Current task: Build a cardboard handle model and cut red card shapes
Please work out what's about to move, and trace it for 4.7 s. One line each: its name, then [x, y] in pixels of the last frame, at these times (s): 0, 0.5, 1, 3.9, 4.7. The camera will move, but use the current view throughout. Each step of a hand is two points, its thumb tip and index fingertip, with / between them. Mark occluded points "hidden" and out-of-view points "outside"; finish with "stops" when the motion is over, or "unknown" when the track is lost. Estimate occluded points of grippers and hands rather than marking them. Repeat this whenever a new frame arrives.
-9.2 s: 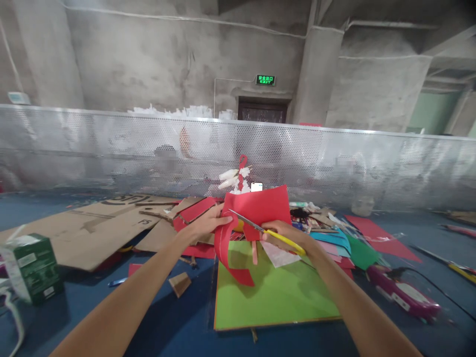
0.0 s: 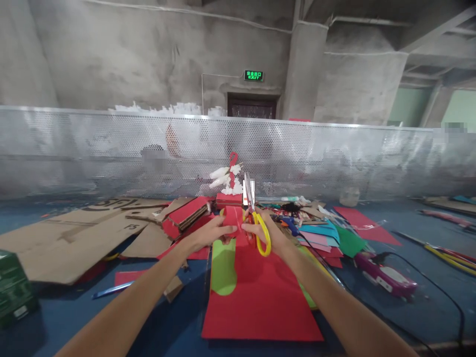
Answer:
small red card cutout: [234, 220] [234, 205] [219, 205] [218, 207] [218, 209]
left hand: [239, 228]/[233, 233] [239, 223]/[238, 206] [228, 208]/[219, 210] [225, 207]/[224, 212] [225, 207]/[226, 212]
right hand: [240, 224]/[246, 217] [243, 220]/[249, 215] [246, 217]/[248, 222] [243, 227]/[242, 227] [244, 227]/[247, 234]

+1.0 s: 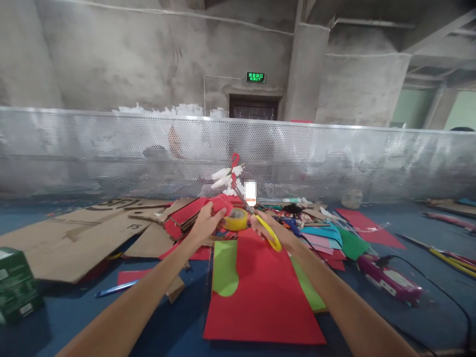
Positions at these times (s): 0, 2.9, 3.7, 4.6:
right hand: [248, 218]/[250, 223] [245, 227]/[244, 228] [246, 228]/[249, 235] [247, 226]/[249, 235]

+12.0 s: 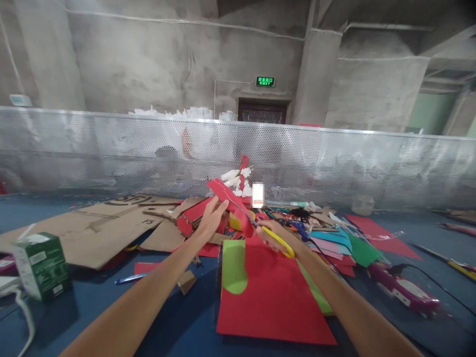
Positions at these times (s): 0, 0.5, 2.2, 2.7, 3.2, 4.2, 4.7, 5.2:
left hand: [230, 201]/[227, 205] [230, 202]/[227, 205] [236, 207]/[231, 209] [232, 204]/[228, 210] [232, 206]/[229, 215] [233, 208]/[230, 216] [233, 207]/[230, 217] [230, 202]/[226, 205]
right hand: [253, 229]/[259, 237] [252, 228]/[256, 236] [253, 234]/[250, 229] [254, 231]/[251, 227] [253, 235]/[250, 230] [252, 233]/[263, 240] stops

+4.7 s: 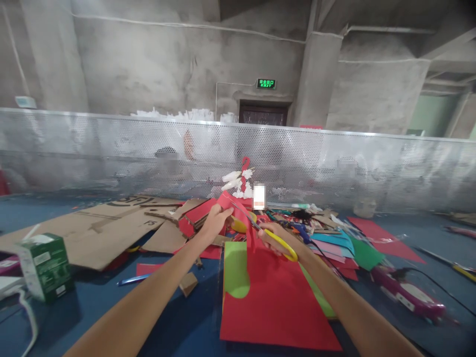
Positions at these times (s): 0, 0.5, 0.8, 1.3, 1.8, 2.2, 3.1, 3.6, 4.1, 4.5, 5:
yellow-handled scissors: [264, 231] [267, 232] [268, 229] [268, 231] [266, 231] [266, 232] [265, 226] [268, 219] [263, 226] [260, 229] [260, 230]
small red card cutout: [227, 203] [227, 206] [228, 206] [237, 206] [238, 207] [238, 207] [223, 205] [223, 211] [227, 206] [224, 206] [224, 204]
left hand: [235, 209]/[232, 219] [232, 203]/[228, 206] [232, 204]/[230, 205] [236, 207]/[233, 211] [235, 207]/[231, 212] [235, 207]/[231, 212] [227, 200]/[226, 196] [229, 202]/[228, 201] stops
right hand: [254, 233]/[265, 241] [258, 234]/[263, 241] [260, 229]/[265, 239] [262, 229]/[259, 237] [259, 231]/[261, 239] [257, 232]/[260, 240] [257, 228]/[260, 237] [263, 219]/[261, 227] [255, 230]/[256, 235] stops

